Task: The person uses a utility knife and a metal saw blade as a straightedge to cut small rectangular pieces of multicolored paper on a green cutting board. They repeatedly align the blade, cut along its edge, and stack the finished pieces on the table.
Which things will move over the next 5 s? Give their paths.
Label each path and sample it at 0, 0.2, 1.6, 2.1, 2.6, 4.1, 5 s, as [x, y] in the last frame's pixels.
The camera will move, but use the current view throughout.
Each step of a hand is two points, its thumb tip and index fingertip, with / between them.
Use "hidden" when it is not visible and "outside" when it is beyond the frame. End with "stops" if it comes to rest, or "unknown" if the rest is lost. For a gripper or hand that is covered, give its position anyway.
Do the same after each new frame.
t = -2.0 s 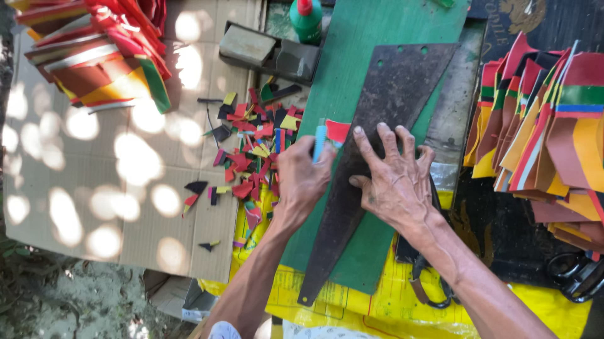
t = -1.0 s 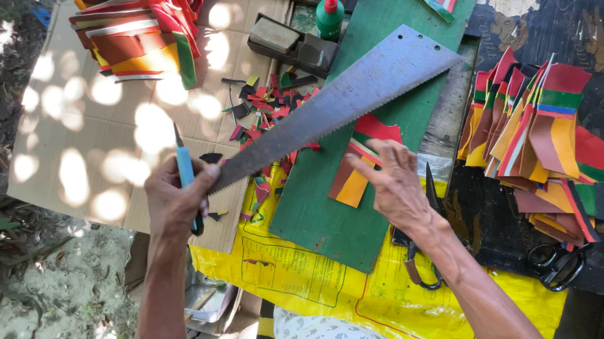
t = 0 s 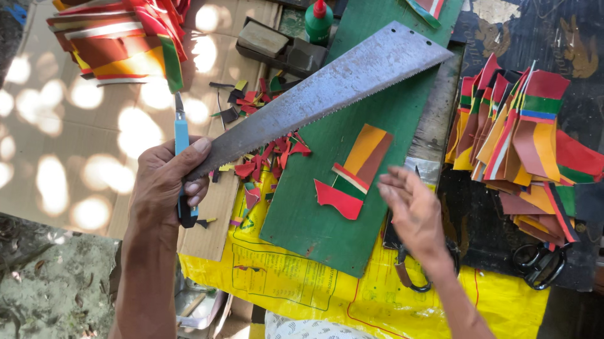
metal saw blade: [327, 92] [331, 90] [386, 132] [386, 129] stops
light blue utility knife: [182, 149] [188, 153] [299, 262] stops
left hand: [201, 143]/[208, 149] [207, 145]/[214, 150] [319, 256]/[317, 267] stops
right hand: [382, 189]/[390, 168] [361, 221]/[378, 190] [366, 154]/[380, 127] [365, 153]/[380, 125] [366, 151]/[381, 121] [362, 159]/[378, 125] [354, 173]/[377, 123]

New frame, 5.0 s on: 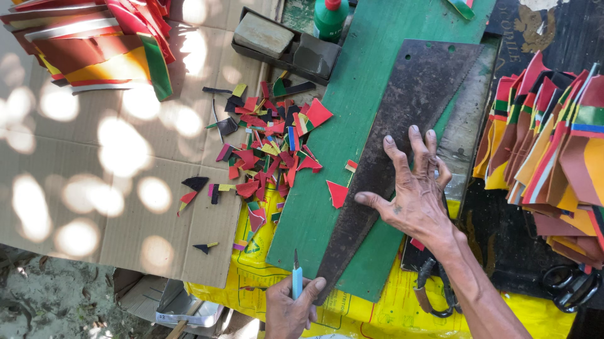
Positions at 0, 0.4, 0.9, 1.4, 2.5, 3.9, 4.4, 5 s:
light blue utility knife: [297, 283] [258, 258] [351, 175] [352, 175] [349, 188] [351, 178] [351, 183] [338, 219]
left hand: [322, 280]/[318, 289] [268, 262]/[269, 248] [352, 183]/[355, 172] [354, 185]/[356, 176] [348, 195]/[350, 191] [350, 186]/[352, 179] [347, 194]/[351, 180] [333, 233]/[338, 213]
right hand: [361, 197]/[388, 140] [359, 195]/[380, 149] [361, 205]/[368, 161] stops

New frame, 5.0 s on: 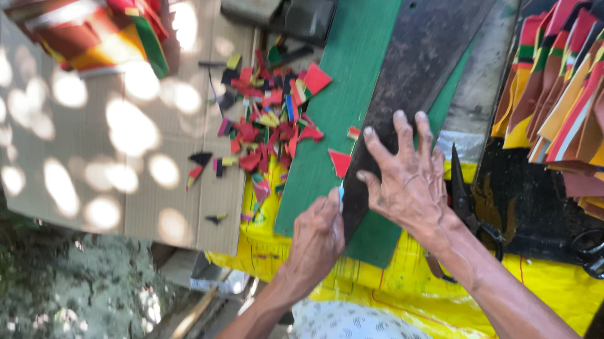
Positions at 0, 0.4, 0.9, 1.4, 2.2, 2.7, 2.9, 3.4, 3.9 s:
metal saw blade: [401, 96] [401, 96] [401, 96] [401, 96] [401, 96] [401, 96] [401, 96] [401, 96] [341, 62]
light blue utility knife: [341, 195] [334, 204] [352, 152] [354, 154] [341, 198] [340, 151] [294, 142] [310, 244] [147, 207]
red triangular offcut: [340, 162] [340, 162] [340, 162] [340, 162] [340, 162] [349, 153] [304, 136] [279, 136] [279, 136]
left hand: [336, 209]/[340, 189] [331, 211]/[334, 195] [350, 162]/[351, 149] [350, 167]/[354, 158] [339, 216]/[340, 195] [345, 149]/[335, 153] [307, 136]/[298, 141] [324, 250]/[309, 247] [182, 197]/[174, 203]
right hand: [365, 179]/[369, 132] [363, 178]/[368, 131] [364, 180]/[367, 131] [367, 178]/[368, 131] [367, 173]/[372, 128] [368, 171]/[372, 124] [368, 171]/[372, 126] [367, 162]/[374, 123] [375, 161]/[345, 145]

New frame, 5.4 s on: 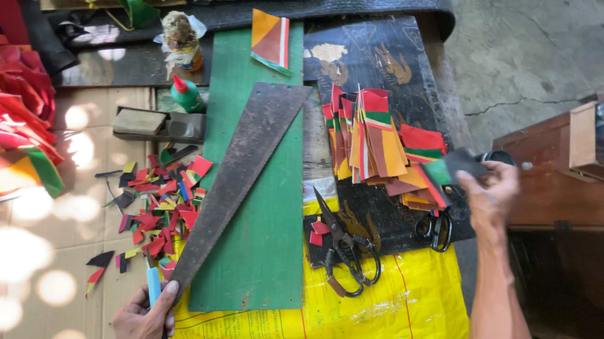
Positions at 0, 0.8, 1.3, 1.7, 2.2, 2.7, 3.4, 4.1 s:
metal saw blade: [243, 165] [240, 156] [234, 156] [239, 154] [272, 179] [284, 171] [278, 171] [282, 176]
light blue utility knife: [154, 285] [148, 268] [152, 262] [161, 263] [237, 320] [240, 315] [238, 331] [239, 322]
striped piece with black end: [444, 175] [266, 231] [260, 227] [259, 211] [250, 204] stops
left hand: [173, 288]/[170, 287] [167, 266]/[173, 267] [171, 259]/[178, 261] [179, 260]/[186, 264] [252, 314]/[258, 319] [253, 308]/[256, 315] [253, 319]/[253, 325] [254, 314]/[258, 323]
right hand: [459, 173]/[484, 159] [286, 232]/[290, 207] [260, 279]/[259, 237] [266, 258]/[262, 213] [273, 213]/[278, 191] [266, 207]/[271, 182] [283, 183]/[294, 167] [263, 208]/[265, 182]

